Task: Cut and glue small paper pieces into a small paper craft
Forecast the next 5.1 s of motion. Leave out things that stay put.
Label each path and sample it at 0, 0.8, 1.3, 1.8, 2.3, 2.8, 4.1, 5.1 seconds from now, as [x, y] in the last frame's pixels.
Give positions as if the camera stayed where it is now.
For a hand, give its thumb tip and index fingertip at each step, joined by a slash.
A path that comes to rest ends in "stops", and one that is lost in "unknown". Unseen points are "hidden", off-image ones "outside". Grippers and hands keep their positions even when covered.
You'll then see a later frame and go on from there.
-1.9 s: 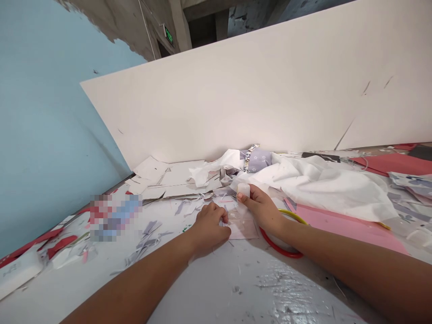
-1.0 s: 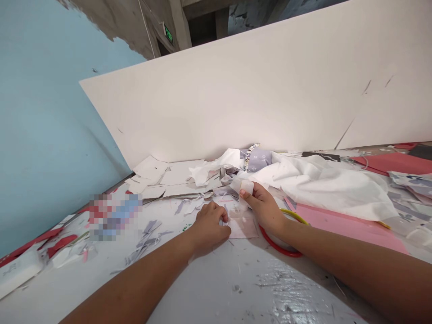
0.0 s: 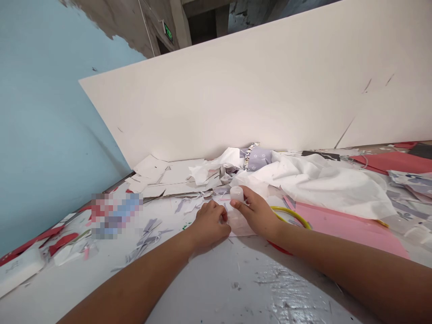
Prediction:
small white glue bottle with yellow label: [237, 195] [234, 202] [251, 186] [248, 190] [247, 190] [247, 190] [243, 192] [241, 192]
left hand: [225, 229]/[225, 223] [225, 231]/[225, 223] [224, 231]/[224, 218] [221, 229]/[226, 216] [220, 213]/[223, 214] [222, 215]/[231, 217] [229, 212]/[229, 208] [225, 202]/[226, 201]
right hand: [233, 199]/[237, 203] [230, 208]/[232, 206] [246, 187]/[248, 183] [244, 191]/[251, 190] [242, 195]/[252, 190] [242, 193]/[251, 188] [241, 198]/[244, 191] [241, 199]/[244, 194]

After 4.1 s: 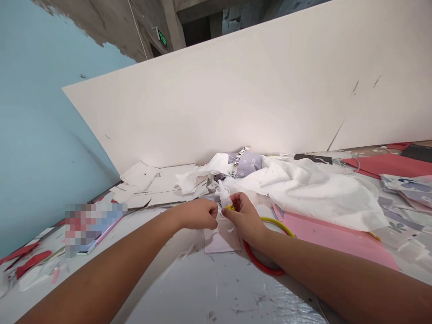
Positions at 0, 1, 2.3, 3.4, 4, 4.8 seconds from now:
left hand: [210, 226]/[210, 221] [203, 217]/[206, 215] [201, 208]/[206, 211] [203, 209]/[204, 216] [208, 238]/[209, 242] [211, 238]/[211, 237]

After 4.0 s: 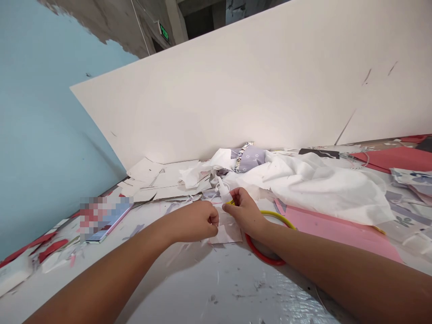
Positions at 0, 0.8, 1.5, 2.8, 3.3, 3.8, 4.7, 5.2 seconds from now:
left hand: [210, 229]/[211, 233] [213, 229]/[213, 229] [214, 229]/[215, 226] [210, 229]/[219, 224] [210, 229]/[221, 223] [210, 231]/[219, 220] [201, 227]/[210, 226] [200, 243]/[214, 236]

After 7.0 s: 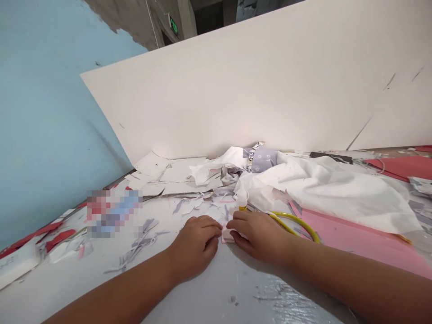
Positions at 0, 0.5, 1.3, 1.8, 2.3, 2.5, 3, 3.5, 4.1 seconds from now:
right hand: [236, 233]/[235, 237] [231, 224]/[235, 232] [236, 228]/[234, 233] [234, 229]/[232, 234] [231, 227]/[234, 232] [231, 227]/[233, 232] [231, 226]/[232, 232] [241, 223]/[243, 231] [240, 230]/[248, 239]

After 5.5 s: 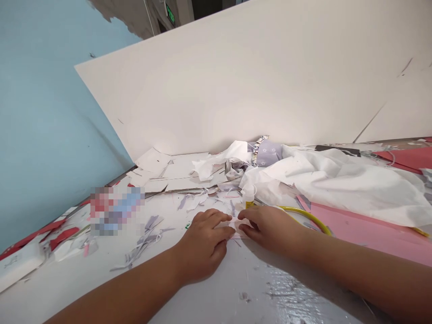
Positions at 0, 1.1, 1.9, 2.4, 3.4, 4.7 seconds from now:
left hand: [219, 239]/[236, 237] [224, 241]/[241, 238] [224, 244]/[242, 238] [223, 241]/[240, 237] [224, 244]/[240, 239] [215, 224]/[223, 221]
right hand: [244, 224]/[244, 228] [244, 226]/[249, 236] [247, 219]/[252, 229] [249, 218]/[254, 228] [245, 223]/[244, 229] [245, 225]/[243, 232]

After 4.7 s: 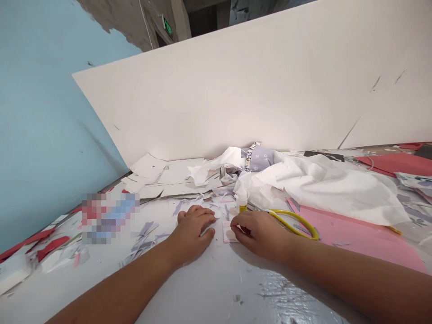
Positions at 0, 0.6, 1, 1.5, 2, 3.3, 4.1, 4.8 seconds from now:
left hand: [210, 228]/[218, 225] [206, 220]/[206, 222] [211, 234]/[227, 236] [213, 234]/[227, 240] [214, 234]/[226, 241] [210, 232]/[225, 236] [217, 235]/[233, 235] [214, 235]/[227, 242]
right hand: [238, 228]/[236, 235] [239, 206]/[250, 186] [237, 220]/[245, 187] [235, 220]/[244, 187] [234, 221]/[244, 189] [235, 223]/[243, 193] [234, 231]/[243, 189] [238, 230]/[243, 190]

